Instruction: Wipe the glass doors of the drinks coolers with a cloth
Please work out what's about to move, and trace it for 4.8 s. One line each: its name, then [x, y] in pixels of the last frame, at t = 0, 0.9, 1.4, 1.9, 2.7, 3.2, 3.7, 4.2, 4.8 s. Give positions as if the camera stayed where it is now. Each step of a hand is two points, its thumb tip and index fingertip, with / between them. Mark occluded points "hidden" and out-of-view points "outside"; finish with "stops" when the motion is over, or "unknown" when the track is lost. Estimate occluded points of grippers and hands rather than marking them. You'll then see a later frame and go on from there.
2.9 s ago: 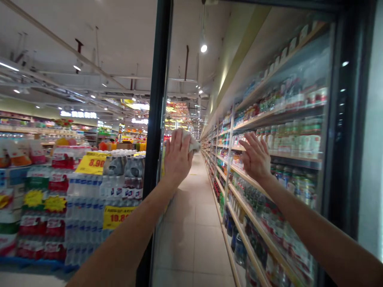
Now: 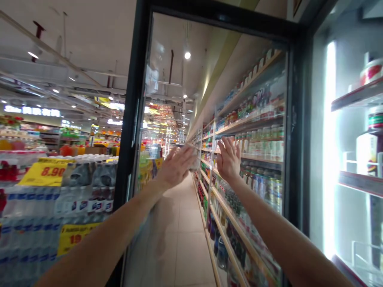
small white cloth: [193, 159] [180, 146] [227, 145] [275, 144] [241, 143] [254, 151] [261, 148] [262, 151] [235, 163]
left hand: [185, 165]/[195, 154] [179, 156]/[183, 142] [194, 160]/[191, 138] [195, 171]/[184, 142] [194, 170]/[184, 143] [194, 169]/[184, 143] [194, 169]/[189, 147] [199, 172]/[189, 146] [197, 172]/[187, 147]
right hand: [219, 154]/[217, 141] [219, 154]/[216, 142] [192, 156]/[190, 140] [259, 137]/[261, 126] [241, 149]/[242, 135] [243, 154]/[248, 141] [251, 153]/[256, 139] [251, 155]/[256, 143] [244, 168]/[243, 155]

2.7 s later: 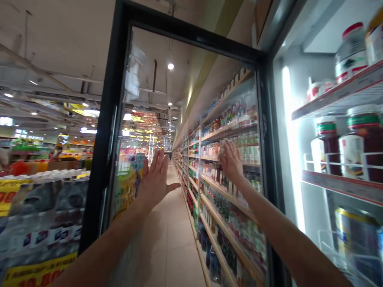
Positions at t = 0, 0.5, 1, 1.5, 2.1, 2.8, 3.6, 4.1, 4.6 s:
small white cloth: [223, 151] [234, 157] [240, 155] [242, 157] [219, 170] [229, 165] [245, 176] [250, 185] [241, 194]
left hand: [179, 180]/[168, 154] [179, 180]/[168, 153] [179, 180]/[173, 157] [184, 182]/[173, 157] [183, 182]/[171, 158] [175, 201]/[168, 176] [174, 200]/[167, 175] unknown
right hand: [224, 156]/[223, 143] [225, 161]/[229, 148] [232, 160]/[236, 147] [232, 162]/[236, 150] [228, 174]/[226, 161] [219, 173]/[223, 159] [236, 183]/[240, 170] [243, 190]/[250, 177] [231, 202]/[237, 188]

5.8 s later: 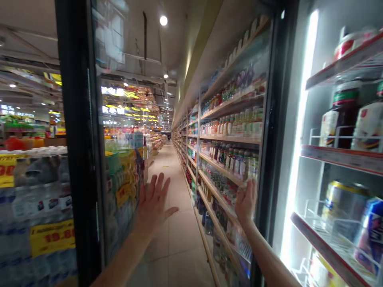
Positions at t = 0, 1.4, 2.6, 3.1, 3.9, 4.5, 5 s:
small white cloth: [245, 187] [198, 179] [175, 180] [175, 191] [227, 135] [258, 115] [231, 103]
left hand: [177, 203]/[168, 181] [177, 203]/[168, 179] [168, 204]/[162, 181] [168, 205]/[160, 182] [173, 166]/[165, 138] [171, 163]/[164, 136] [171, 164]/[163, 137]
right hand: [236, 193]/[243, 182] [200, 197]/[194, 185] [182, 190]/[173, 180] [184, 192]/[172, 187] [230, 142]/[228, 129] [249, 115]/[248, 101] [224, 114]/[225, 99]

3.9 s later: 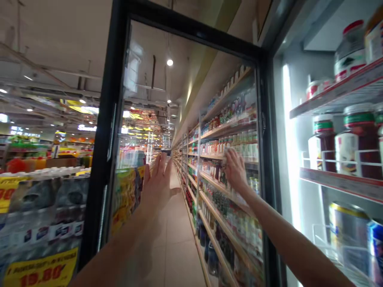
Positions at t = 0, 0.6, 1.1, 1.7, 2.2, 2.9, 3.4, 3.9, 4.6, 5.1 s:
small white cloth: [227, 157] [255, 139] [230, 129] [191, 149] [189, 155] [197, 159] [193, 200] [188, 213] [169, 212] [148, 223]
left hand: [178, 187]/[172, 160] [176, 184]/[171, 159] [176, 185]/[170, 159] [177, 184]/[171, 159] [180, 179]/[173, 156] [193, 170]/[196, 159] [188, 191]/[196, 186] [182, 213]/[191, 209] [161, 202]/[173, 196] [131, 235]/[148, 223]
right hand: [231, 163]/[229, 151] [246, 139]/[245, 127] [224, 138]/[224, 126] [201, 153]/[194, 144] [193, 159]/[190, 144] [209, 155]/[209, 140] [208, 156]/[207, 141] [208, 155]/[206, 142] [204, 159]/[201, 146] [204, 158]/[201, 146]

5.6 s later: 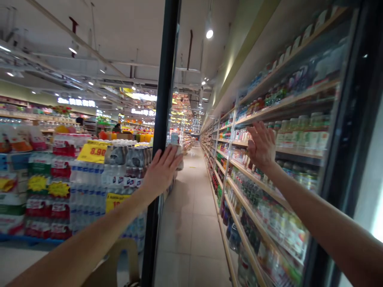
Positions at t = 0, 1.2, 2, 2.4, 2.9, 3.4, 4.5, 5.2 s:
small white cloth: [178, 158] [227, 117] [197, 108] [227, 132] [207, 113] [232, 109] [306, 122] [242, 133]
left hand: [175, 179]/[185, 168] [222, 125]/[228, 115] [195, 116]/[194, 101] [219, 136]/[225, 125] [214, 127]/[218, 114] [235, 125]/[240, 113] [219, 146]/[213, 120] [220, 155]/[220, 134]
right hand: [248, 141]/[246, 128] [254, 139]/[257, 122] [259, 139]/[263, 121] [257, 139]/[259, 123] [258, 138]/[261, 122] [263, 138]/[268, 120] [289, 125]/[290, 113] [254, 144]/[248, 134]

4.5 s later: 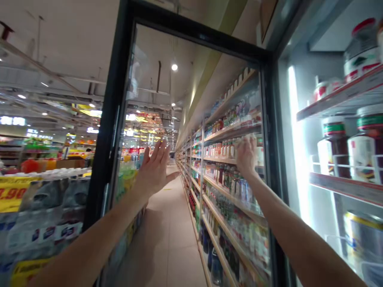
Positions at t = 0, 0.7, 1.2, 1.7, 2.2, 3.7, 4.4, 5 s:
small white cloth: [245, 144] [200, 156] [217, 162] [243, 178] [227, 179] [209, 223] [237, 224] [210, 229]
left hand: [178, 171]/[170, 146] [180, 181]/[177, 160] [183, 191]/[178, 169] [187, 207]/[175, 182] [178, 223]/[168, 195] [156, 268]/[150, 242] [184, 248]/[178, 223] [183, 251]/[178, 224]
right hand: [235, 147]/[234, 136] [211, 165]/[205, 156] [222, 173]/[219, 162] [235, 188]/[234, 175] [223, 193]/[224, 180] [197, 240]/[196, 222] [225, 235]/[225, 218] [216, 244]/[209, 228]

